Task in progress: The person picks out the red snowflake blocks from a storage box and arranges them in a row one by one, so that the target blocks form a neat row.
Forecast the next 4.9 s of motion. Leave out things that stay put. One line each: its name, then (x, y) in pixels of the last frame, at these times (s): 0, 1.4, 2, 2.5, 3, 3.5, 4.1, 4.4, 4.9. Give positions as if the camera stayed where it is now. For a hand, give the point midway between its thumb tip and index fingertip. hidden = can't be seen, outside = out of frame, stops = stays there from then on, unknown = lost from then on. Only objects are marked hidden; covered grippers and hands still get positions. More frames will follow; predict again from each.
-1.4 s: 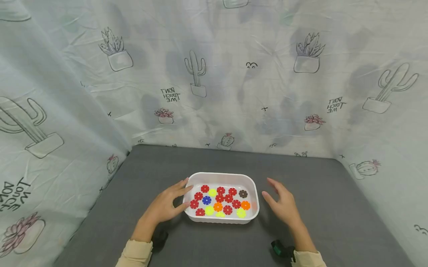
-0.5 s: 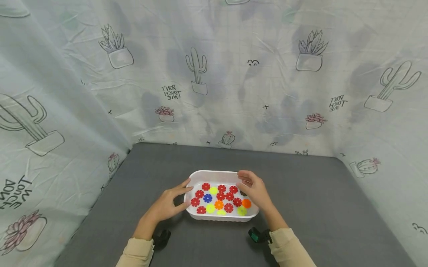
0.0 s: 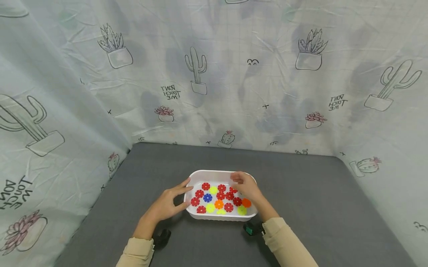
red snowflake block: (233, 189) (234, 190) (234, 188) (234, 188) (233, 186) (237, 179) (256, 172) (265, 173) (268, 175)
right hand: (229, 181) (231, 191) (231, 191) (230, 190) (229, 186) (234, 180) (256, 173) (265, 173) (268, 175)

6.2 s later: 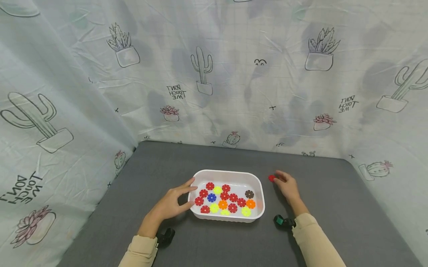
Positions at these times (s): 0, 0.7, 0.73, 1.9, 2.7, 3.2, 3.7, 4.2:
right hand: (275, 176) (268, 176) (268, 176) (236, 185) (236, 199) (239, 203) stops

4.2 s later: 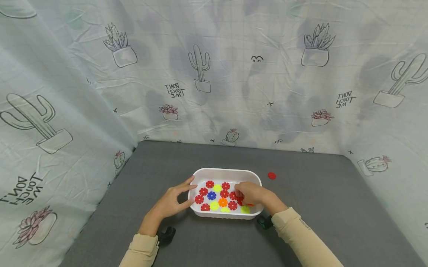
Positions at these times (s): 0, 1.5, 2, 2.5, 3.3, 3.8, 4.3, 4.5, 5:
red snowflake block: (240, 201) (237, 194) (242, 186) (258, 175) (281, 174) stops
right hand: (238, 204) (235, 193) (241, 187) (258, 175) (282, 174) (283, 175) (283, 175) (283, 174) (266, 171)

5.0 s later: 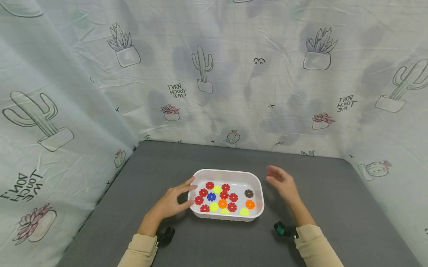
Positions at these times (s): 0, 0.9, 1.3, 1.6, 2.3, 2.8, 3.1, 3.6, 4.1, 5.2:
red snowflake block: (233, 197) (233, 197) (233, 197) (233, 197) (234, 195) (232, 195) (232, 194) (229, 190) (228, 186) (254, 175)
right hand: (266, 173) (231, 182) (231, 194) (231, 198) (230, 200) (228, 199) (227, 198) (226, 193) (227, 187) (254, 176)

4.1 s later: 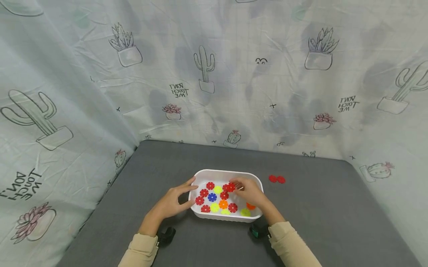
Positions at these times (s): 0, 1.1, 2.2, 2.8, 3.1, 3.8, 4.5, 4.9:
red snowflake block: (231, 187) (257, 176) (290, 177) (291, 181) stops
right hand: (229, 188) (256, 177) (290, 178) (292, 180) (291, 180) (289, 179) (258, 179) (242, 180)

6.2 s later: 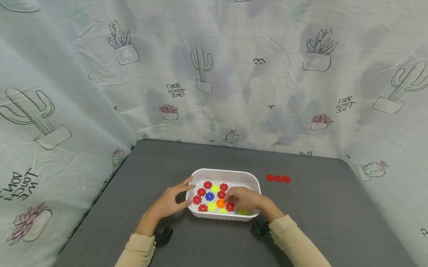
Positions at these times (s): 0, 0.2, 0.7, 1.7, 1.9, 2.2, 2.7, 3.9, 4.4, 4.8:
red snowflake block: (230, 207) (230, 207) (230, 207) (231, 204) (232, 202) (232, 200) (229, 196) (265, 176) (280, 181) (292, 182)
right hand: (227, 209) (227, 210) (227, 211) (226, 210) (225, 209) (224, 207) (224, 201) (262, 177) (278, 181) (291, 183)

